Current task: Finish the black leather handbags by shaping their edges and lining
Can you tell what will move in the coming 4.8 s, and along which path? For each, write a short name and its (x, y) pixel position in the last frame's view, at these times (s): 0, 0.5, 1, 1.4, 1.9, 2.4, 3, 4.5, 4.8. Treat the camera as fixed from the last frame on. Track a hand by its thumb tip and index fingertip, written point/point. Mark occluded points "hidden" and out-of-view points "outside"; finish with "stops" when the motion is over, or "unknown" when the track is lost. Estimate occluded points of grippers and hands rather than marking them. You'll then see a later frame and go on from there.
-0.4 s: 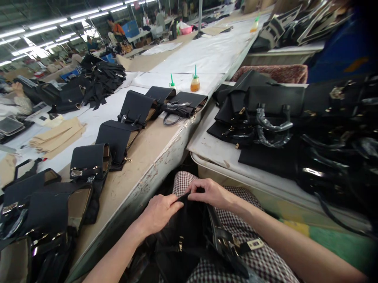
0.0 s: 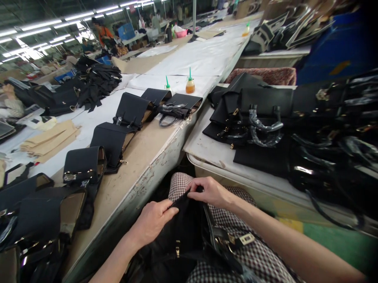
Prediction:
black leather handbag: (189, 240) (189, 241) (190, 245) (230, 270) (220, 253) (214, 250) (215, 257) (217, 259) (213, 256)
left hand: (177, 209)/(172, 219) (189, 208)/(186, 203) (200, 201)/(199, 197) (188, 229)/(194, 226) (202, 221)/(205, 219) (203, 226)/(205, 224) (203, 227)/(205, 228) (229, 234)/(220, 235) (207, 224)/(196, 230)
right hand: (190, 195)/(194, 197) (189, 196)/(194, 190) (218, 256)/(219, 203) (286, 258)/(253, 225) (248, 231)/(234, 222) (240, 232)/(237, 221) (239, 233)/(240, 234) (234, 226)/(225, 219) (238, 228)/(224, 222)

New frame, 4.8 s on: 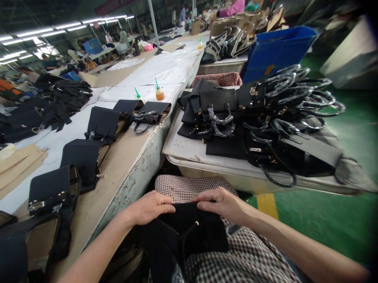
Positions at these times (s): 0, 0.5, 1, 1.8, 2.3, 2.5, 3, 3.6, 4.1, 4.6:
black leather handbag: (182, 234) (179, 238) (174, 236) (182, 241) (180, 241) (182, 239) (184, 229) (179, 235) (177, 236) (176, 238)
left hand: (176, 210)/(169, 218) (158, 213)/(158, 218) (153, 213)/(152, 221) (160, 212)/(160, 220) (163, 211)/(162, 215) (156, 193)/(159, 194) (161, 228)/(156, 209) (152, 247)/(160, 236) (142, 252)/(153, 248) unknown
right hand: (199, 206)/(190, 204) (177, 208)/(178, 216) (185, 206)/(199, 212) (199, 214)/(204, 225) (165, 210)/(160, 207) (168, 206)/(161, 208) (172, 193)/(163, 193) (170, 217)/(154, 206) (167, 197)/(162, 199) (168, 214)/(154, 208)

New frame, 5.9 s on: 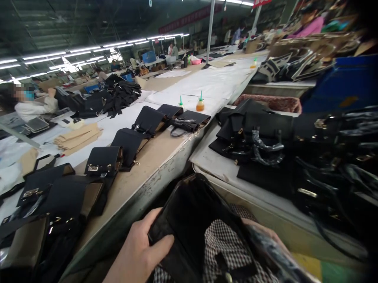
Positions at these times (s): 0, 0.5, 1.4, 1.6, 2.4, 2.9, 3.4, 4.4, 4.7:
black leather handbag: (198, 224) (196, 222) (185, 217) (184, 216) (181, 223) (184, 222) (184, 223) (188, 217) (211, 220)
left hand: (175, 233)/(175, 210) (178, 230)/(181, 210) (169, 219)/(169, 211) (167, 211)/(169, 209) (168, 203)/(167, 212) (179, 198)/(185, 195) (182, 198)/(186, 200) (192, 199)/(198, 186) (181, 200)/(191, 199)

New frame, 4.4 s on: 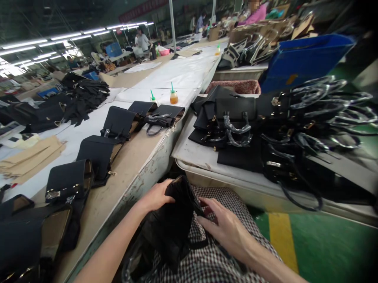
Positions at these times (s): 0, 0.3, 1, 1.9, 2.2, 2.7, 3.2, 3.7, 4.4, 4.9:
black leather handbag: (171, 224) (192, 224) (186, 233) (186, 237) (190, 235) (190, 238) (190, 234) (195, 233) (199, 242) (190, 233)
left hand: (174, 201)/(179, 186) (159, 209)/(170, 204) (176, 216)/(183, 205) (177, 213)/(181, 212) (180, 209)/(183, 211) (180, 211)/(184, 212) (181, 210)/(181, 216) (185, 209)/(183, 212) (190, 215)/(190, 217) (164, 216)/(164, 218)
right hand: (204, 216)/(199, 198) (241, 217)/(221, 203) (207, 212)/(197, 207) (209, 209)/(208, 218) (208, 206)/(208, 212) (188, 209)/(195, 213) (214, 215)/(197, 204) (220, 203)/(212, 205) (218, 212)/(205, 210) (196, 209)/(186, 206)

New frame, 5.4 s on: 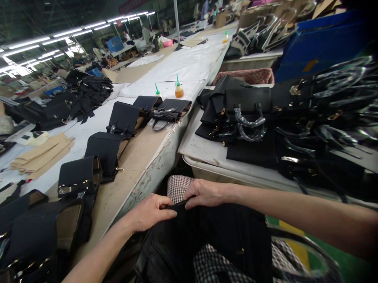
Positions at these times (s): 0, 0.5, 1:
black leather handbag: (204, 234) (207, 238) (210, 244)
left hand: (177, 214)/(173, 218) (186, 207)/(176, 216) (177, 212)/(166, 223)
right hand: (187, 210)/(188, 211) (186, 211)/(191, 214) (198, 208)/(206, 215)

